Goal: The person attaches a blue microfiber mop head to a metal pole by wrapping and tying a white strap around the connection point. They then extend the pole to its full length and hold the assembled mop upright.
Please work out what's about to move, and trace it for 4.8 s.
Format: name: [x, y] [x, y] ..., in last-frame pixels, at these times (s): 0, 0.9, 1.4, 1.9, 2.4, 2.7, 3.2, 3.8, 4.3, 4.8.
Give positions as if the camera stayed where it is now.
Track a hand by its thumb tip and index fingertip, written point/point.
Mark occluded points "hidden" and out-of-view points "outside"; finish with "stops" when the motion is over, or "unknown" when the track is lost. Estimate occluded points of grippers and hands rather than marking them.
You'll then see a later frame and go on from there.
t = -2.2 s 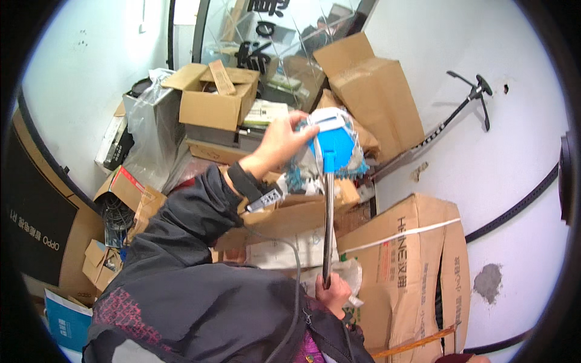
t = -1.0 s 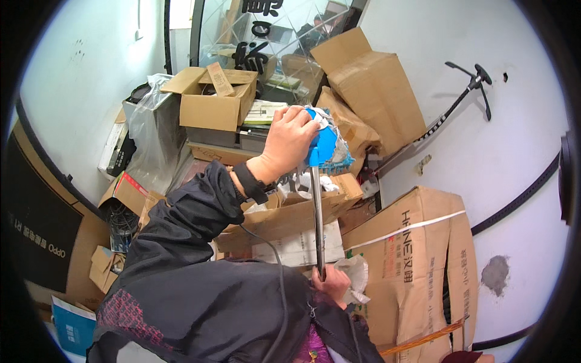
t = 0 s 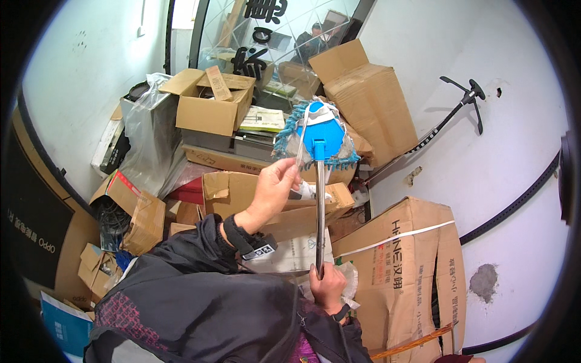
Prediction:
blue microfiber mop with metal pole: [320, 147] [309, 145] [307, 139] [312, 148] [300, 161] [297, 172] [304, 164] [303, 194] [306, 200] [307, 206]
white cloth strap: [303, 136] [299, 130] [299, 121] [302, 122] [300, 128] [299, 138] [298, 152] [297, 166] [299, 172] [300, 178]
left hand: [295, 166]/[302, 165] [300, 170]/[317, 171] [306, 161]/[319, 155] [307, 174]/[326, 170] [297, 177]/[319, 187] [300, 196]/[309, 191] [301, 185]/[319, 189] [292, 208]/[311, 219] [299, 215]/[315, 221] [300, 219]/[313, 222]
right hand: [311, 268]/[320, 270] [304, 274]/[315, 278] [369, 199]/[371, 201] [352, 101]/[339, 104] [335, 160]/[343, 164] [318, 200]/[317, 199] [335, 151]/[324, 130] [319, 173]/[328, 159] [306, 155]/[309, 154] [304, 160]/[306, 157]

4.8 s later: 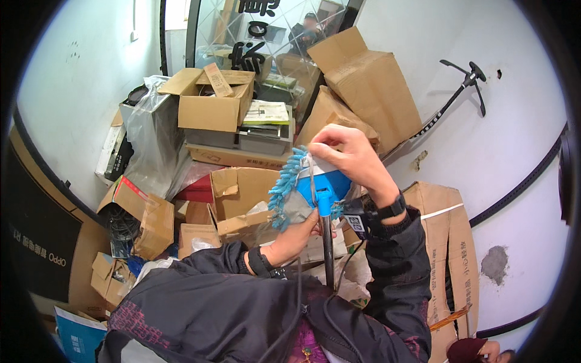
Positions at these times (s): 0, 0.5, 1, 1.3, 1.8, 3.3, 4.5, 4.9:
blue microfiber mop with metal pole: [321, 196] [317, 193] [324, 172] [324, 187] [322, 222] [313, 251] [335, 264] [335, 268]
white cloth strap: [312, 169] [317, 166] [325, 137] [321, 158] [316, 202] [310, 228] [336, 243] [336, 250]
left hand: [314, 210]/[327, 212] [312, 209]/[321, 206] [315, 186]/[327, 184] [316, 216]/[321, 203] [296, 252]/[297, 241] [315, 278]/[318, 265] [337, 277]/[323, 283] [317, 265]/[305, 286]
right hand: [317, 150]/[318, 146] [343, 194]/[352, 186] [344, 204]/[344, 201] [326, 228]/[320, 220] [314, 262]/[313, 262] [330, 270]/[329, 274] [355, 242]/[349, 253] [361, 250]/[353, 260]

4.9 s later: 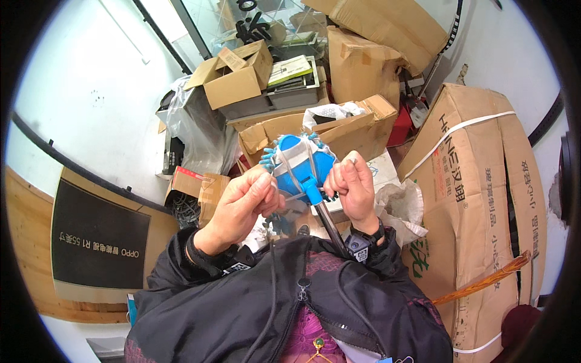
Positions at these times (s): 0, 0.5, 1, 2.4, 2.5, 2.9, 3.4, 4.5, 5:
blue microfiber mop with metal pole: [308, 181] [305, 161] [312, 161] [323, 166] [323, 164] [318, 164] [319, 168] [319, 176] [318, 163]
white cloth strap: [303, 160] [302, 157] [340, 169] [322, 181] [322, 185] [324, 175] [326, 182] [325, 190] [329, 186]
left hand: [264, 173]/[263, 199] [328, 191]/[327, 198] [317, 190]/[316, 178] [326, 197]/[327, 191] [320, 202]/[324, 190] [311, 189]/[318, 178] [309, 193]/[317, 182] [308, 196]/[305, 209] [315, 194]/[322, 183]
right hand: [350, 160]/[348, 176] [312, 201]/[315, 191] [325, 164]/[327, 175] [343, 195]/[343, 188] [332, 189]/[328, 180] [329, 183]/[325, 172] [339, 183]/[343, 184] [359, 161]/[362, 176] [321, 187]/[333, 192]

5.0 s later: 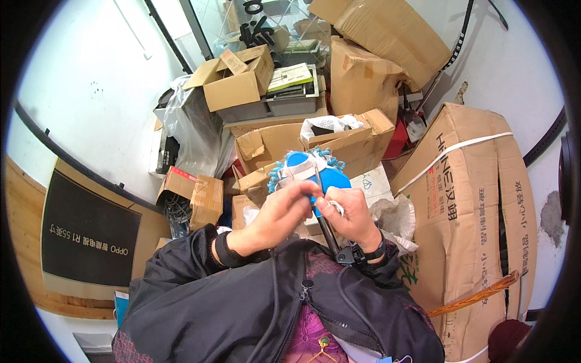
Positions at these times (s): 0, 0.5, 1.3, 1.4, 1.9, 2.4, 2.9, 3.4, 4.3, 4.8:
blue microfiber mop with metal pole: [316, 178] [316, 181] [318, 179] [324, 179] [325, 177] [325, 176] [320, 182] [316, 179] [316, 186] [312, 191]
white cloth strap: [325, 201] [325, 194] [314, 189] [312, 187] [316, 187] [319, 185] [321, 195] [318, 188] [318, 200] [319, 204]
left hand: [312, 209]/[319, 198] [322, 203]/[321, 202] [318, 197]/[320, 192] [317, 195]/[318, 179] [319, 197]/[319, 172] [318, 205]/[314, 178] [316, 205]/[305, 203] [314, 205]/[317, 198] [313, 209]/[311, 206] [297, 218]/[307, 210]
right hand: [318, 202]/[329, 207] [351, 204]/[348, 212] [330, 201]/[334, 198] [328, 203]/[332, 199] [327, 202]/[331, 196] [326, 201]/[332, 199] [326, 203]/[332, 200] [323, 206]/[327, 203] [320, 210]/[327, 207] [333, 208]/[338, 203]

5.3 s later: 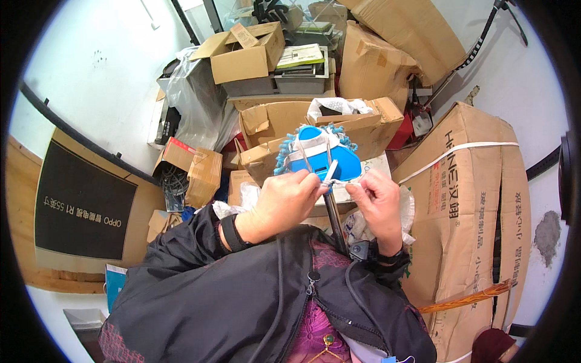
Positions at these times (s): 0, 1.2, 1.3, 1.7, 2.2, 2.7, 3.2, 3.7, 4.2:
blue microfiber mop with metal pole: [321, 167] [323, 168] [322, 168] [324, 168] [329, 170] [332, 167] [332, 173] [344, 135] [347, 128]
white cloth strap: [330, 181] [330, 182] [329, 183] [330, 183] [333, 185] [336, 183] [337, 188] [341, 141] [348, 138]
left hand: [323, 194]/[314, 187] [309, 200]/[302, 199] [306, 202]/[300, 201] [307, 202]/[298, 201] [307, 135]/[308, 134] [311, 134]/[313, 129] [326, 141]/[324, 133] [317, 96]/[315, 66] [320, 112]/[316, 101]
right hand: [344, 188]/[352, 189] [356, 164]/[359, 180] [357, 165]/[360, 181] [344, 195]/[339, 204] [343, 220]/[333, 233] [347, 219]/[336, 231] [346, 221]/[336, 234] [343, 180]/[344, 194] [348, 178]/[345, 195]

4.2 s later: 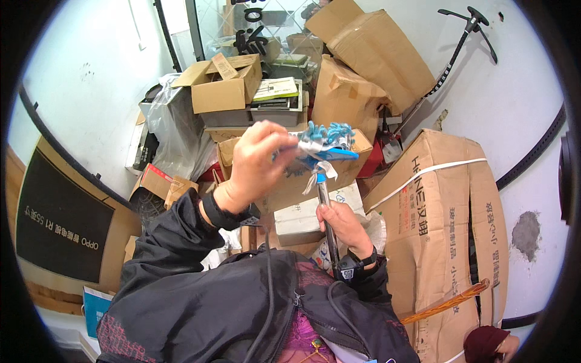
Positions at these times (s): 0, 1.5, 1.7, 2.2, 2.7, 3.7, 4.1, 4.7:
blue microfiber mop with metal pole: [320, 162] [302, 188] [302, 184] [304, 182] [300, 182] [297, 186] [290, 187] [298, 180]
white cloth strap: [320, 171] [300, 205] [301, 200] [304, 195] [301, 196] [296, 196] [296, 194] [309, 188]
left hand: [296, 148]/[293, 139] [285, 178]/[275, 164] [286, 170]/[277, 157] [288, 166]/[279, 153] [287, 170]/[275, 157] [274, 167]/[266, 156] [285, 161]/[274, 147] [305, 151]/[297, 140]
right hand: [321, 206]/[319, 221] [340, 173]/[341, 173] [349, 184]/[353, 187] [359, 177]/[356, 177] [325, 172]/[324, 163] [344, 189]/[341, 191] [319, 185]/[327, 189] [322, 161]/[328, 160]

